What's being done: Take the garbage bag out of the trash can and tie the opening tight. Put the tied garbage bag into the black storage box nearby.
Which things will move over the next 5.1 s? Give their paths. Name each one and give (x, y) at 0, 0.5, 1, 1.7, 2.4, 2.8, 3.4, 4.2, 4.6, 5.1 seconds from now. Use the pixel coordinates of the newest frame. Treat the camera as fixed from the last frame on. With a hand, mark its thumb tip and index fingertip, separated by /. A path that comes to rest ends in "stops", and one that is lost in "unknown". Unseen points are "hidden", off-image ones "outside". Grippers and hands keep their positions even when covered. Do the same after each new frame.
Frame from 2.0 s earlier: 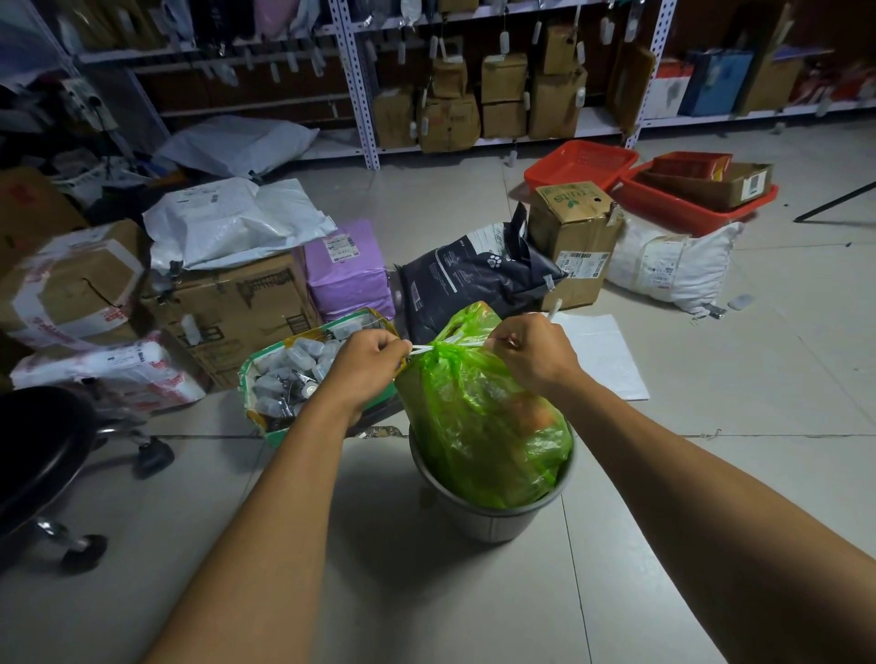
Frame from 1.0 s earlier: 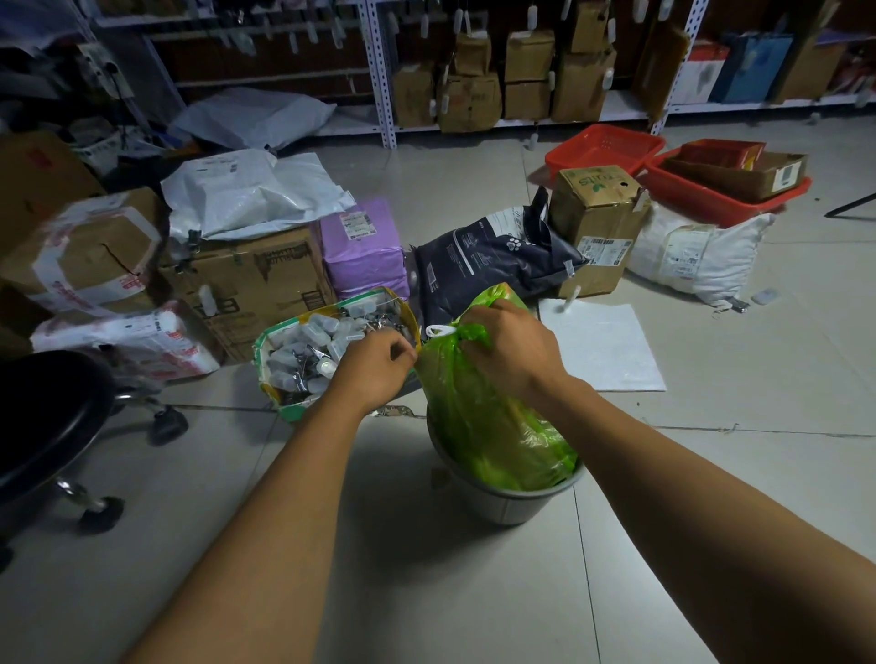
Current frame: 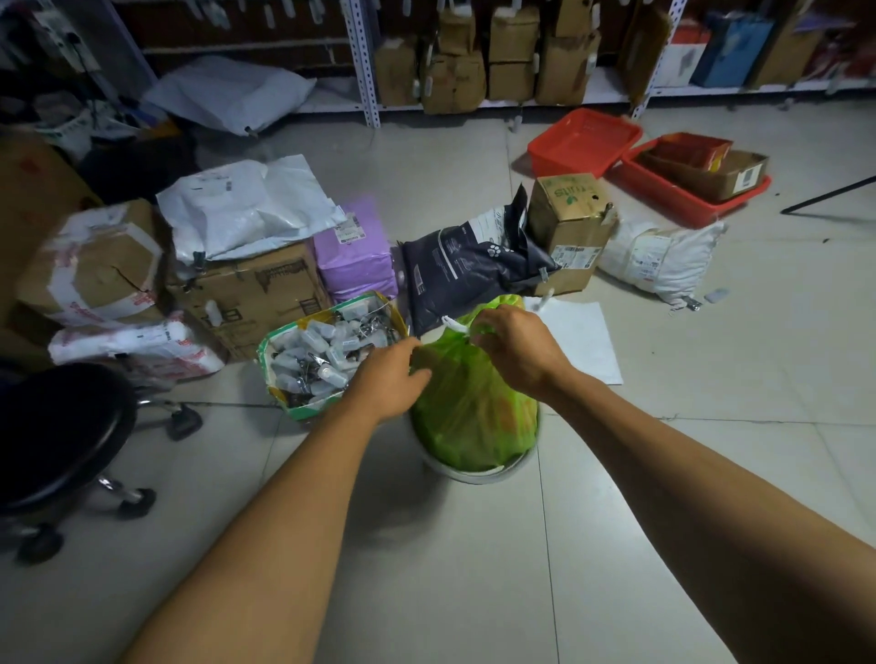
filled green garbage bag: (474, 390) (503, 429) (502, 425) (508, 416) (517, 403) (528, 368) hidden hidden hidden hidden
left hand: (428, 369)/(424, 351) (455, 412)/(450, 376) (457, 434)/(449, 390) (456, 458)/(454, 401) (443, 444)/(434, 391) (425, 372)/(415, 346) outside unknown
right hand: (477, 338)/(477, 341) (492, 348)/(493, 350) (488, 345)/(490, 348) (500, 330)/(498, 331) (514, 296)/(512, 296) (532, 243)/(530, 253) unknown

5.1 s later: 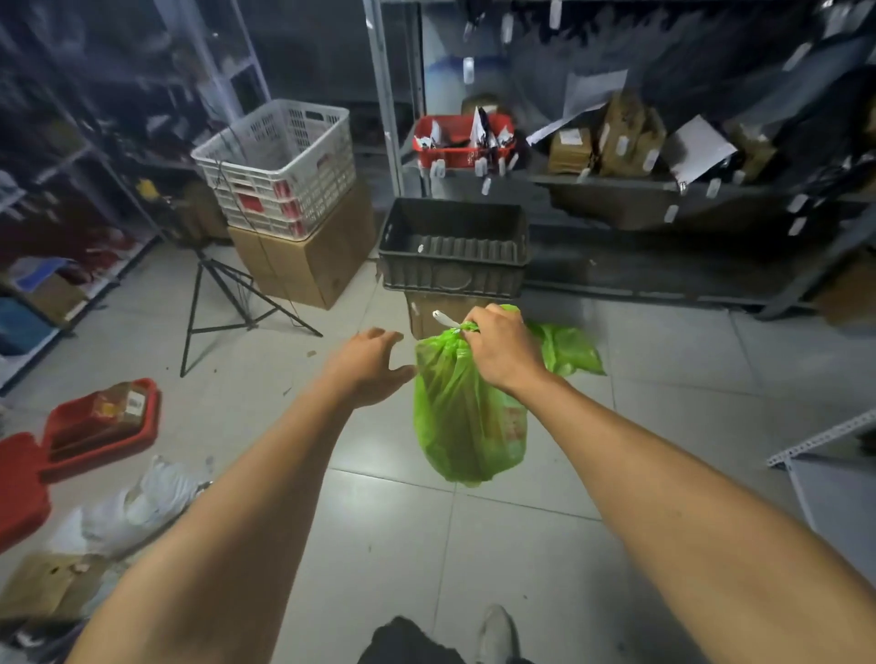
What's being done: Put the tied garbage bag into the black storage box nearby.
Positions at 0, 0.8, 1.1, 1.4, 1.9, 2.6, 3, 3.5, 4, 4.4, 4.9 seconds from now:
filled green garbage bag: (468, 405) (463, 286) (454, 254) (450, 236) (437, 212) (429, 241) (439, 251) (441, 253) (446, 241) (468, 234) (468, 234)
left hand: (415, 367)/(396, 335) (414, 221)/(408, 210) (415, 196)/(409, 187) (415, 174)/(408, 167) (409, 157)/(400, 154) (395, 186)/(390, 185) (400, 189)/(396, 188) (411, 182)/(408, 180) (424, 174)/(417, 170) (440, 152)/(431, 147) (462, 147)/(461, 139)
right hand: (465, 325)/(467, 326) (459, 199)/(463, 204) (454, 170)/(457, 174) (449, 152)/(451, 157) (433, 141)/(433, 143) (413, 175)/(414, 177) (428, 183)/(429, 185) (436, 187)/(435, 186) (447, 177)/(451, 174) (469, 153)/(478, 143) (491, 149)/(507, 137)

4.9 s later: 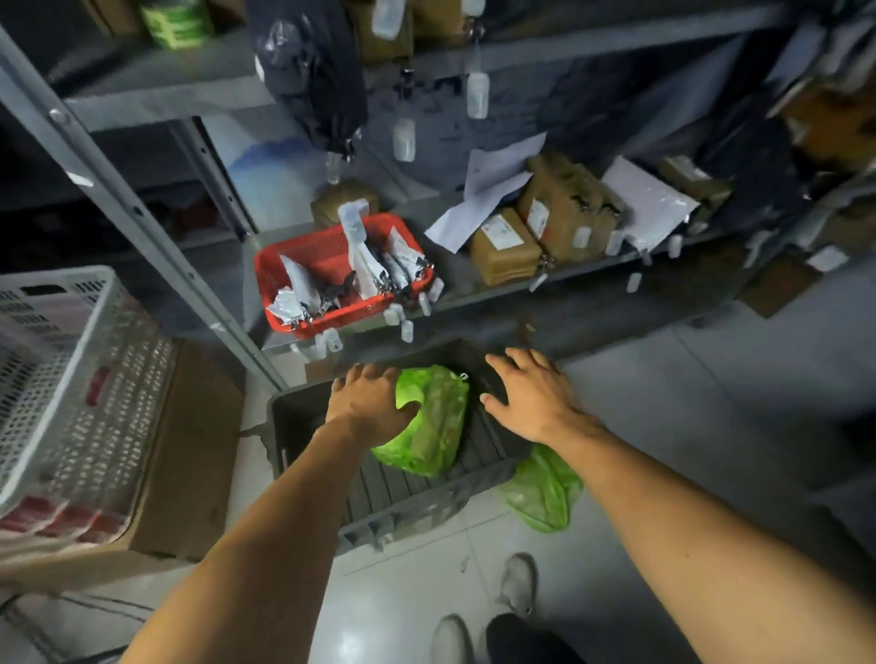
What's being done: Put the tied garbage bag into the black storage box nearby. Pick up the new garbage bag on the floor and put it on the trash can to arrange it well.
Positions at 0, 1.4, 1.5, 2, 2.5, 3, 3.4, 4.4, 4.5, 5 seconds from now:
empty green garbage bag: (542, 489) (542, 489) (542, 489) (542, 489) (542, 489) (542, 489) (559, 470) (586, 451) (601, 445) (683, 405)
left hand: (420, 403)/(398, 367) (677, 457)/(650, 419) (665, 451)/(639, 416) (617, 442)/(600, 418) (575, 471)/(563, 451) (540, 472)/(544, 458) (543, 463)/(546, 459) (580, 441)/(581, 435) (596, 431)/(596, 424) (665, 375)/(657, 368)
right hand: (482, 394)/(492, 349) (724, 471)/(728, 435) (713, 464)/(717, 432) (657, 443)/(659, 421) (607, 471)/(605, 450) (579, 474)/(578, 458) (583, 473)/(582, 458) (620, 448)/(619, 432) (635, 437)/(633, 419) (737, 377)/(728, 352)

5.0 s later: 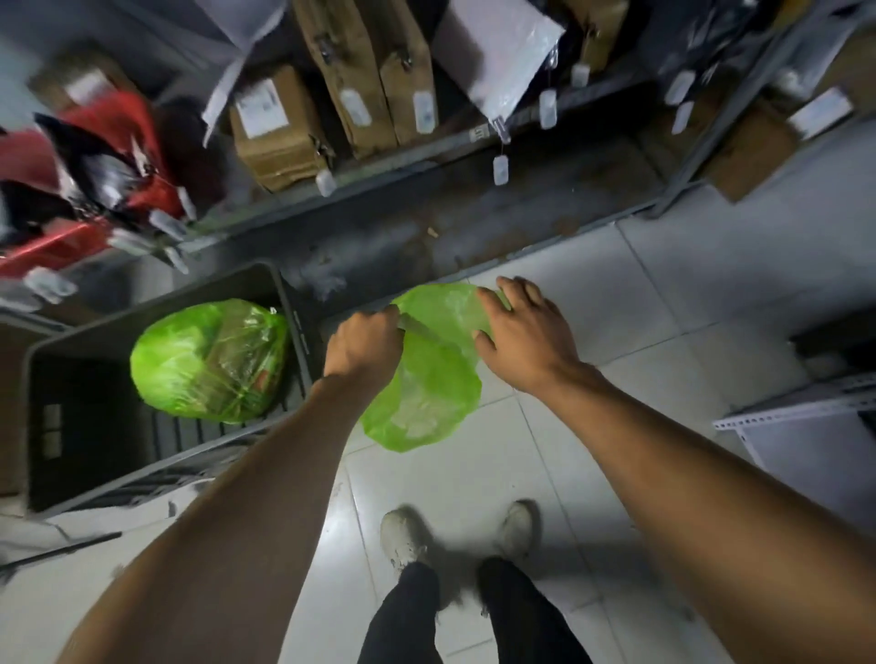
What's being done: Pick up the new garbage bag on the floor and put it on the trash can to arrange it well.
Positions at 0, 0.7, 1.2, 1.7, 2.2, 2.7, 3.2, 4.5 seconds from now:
empty green garbage bag: (426, 366) (248, 549) outside outside outside hidden hidden hidden
left hand: (390, 328)/(393, 316) (80, 467)/(79, 443) outside outside unknown
right hand: (480, 332)/(486, 291) (248, 413)/(241, 315) outside outside unknown

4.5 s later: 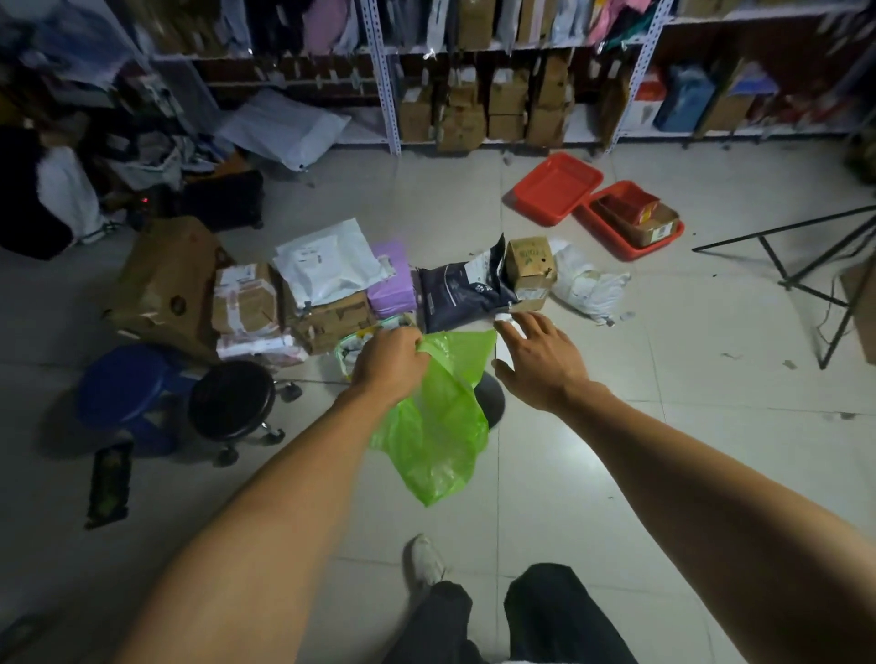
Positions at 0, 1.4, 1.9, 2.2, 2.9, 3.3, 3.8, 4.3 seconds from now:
empty green garbage bag: (437, 411) (464, 377) (466, 390) (468, 393) stops
left hand: (416, 355)/(415, 358) (443, 341)/(438, 348) (439, 345)/(429, 355) (435, 356)/(426, 362) (444, 359)/(435, 370) (446, 355)/(438, 369) (443, 354)/(438, 362) (452, 359)/(440, 372)
right hand: (494, 359)/(500, 318) (485, 383)/(489, 381) (496, 385)/(500, 388) (499, 377)/(502, 379) (495, 366)/(500, 361) (494, 363)/(499, 359) (469, 393)/(473, 395) (477, 379)/(477, 356)

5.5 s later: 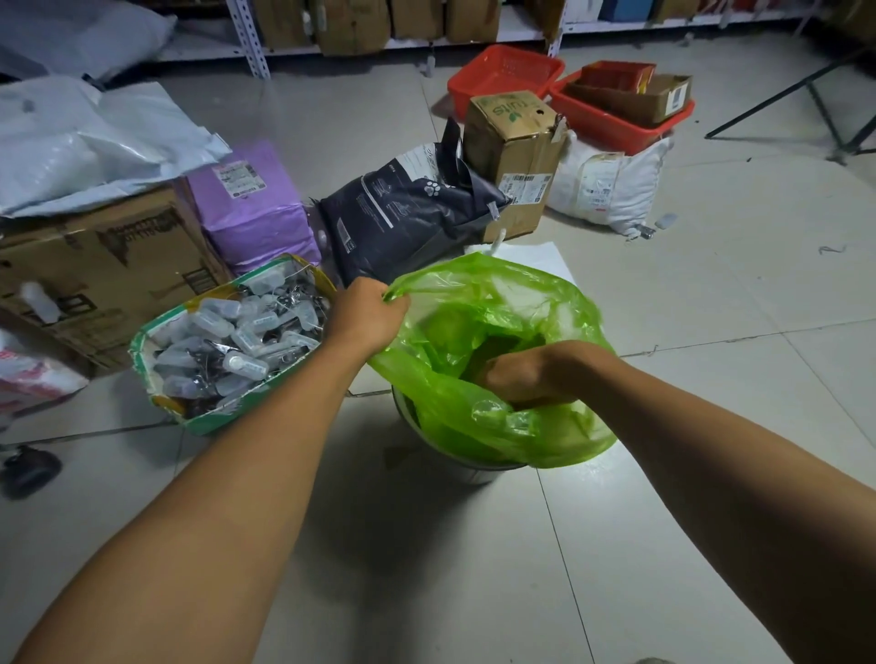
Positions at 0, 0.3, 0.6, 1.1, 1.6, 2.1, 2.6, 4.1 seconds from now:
empty green garbage bag: (490, 363) (482, 358) (477, 347) (477, 345) (484, 350) (481, 363) (487, 370) (489, 381)
left hand: (409, 295)/(388, 322) (405, 298)/(384, 324) (403, 299)/(386, 321) (402, 304)/(383, 324) (416, 292)/(400, 312) (410, 318)/(390, 333) (423, 339)/(400, 340) (432, 357)/(422, 309)
right hand: (465, 396)/(471, 416) (462, 365)/(461, 357) (470, 332)/(448, 302) (465, 310)/(459, 305) (479, 332)/(481, 335) (469, 376)/(460, 376) (491, 420)/(462, 409) (481, 348)/(483, 299)

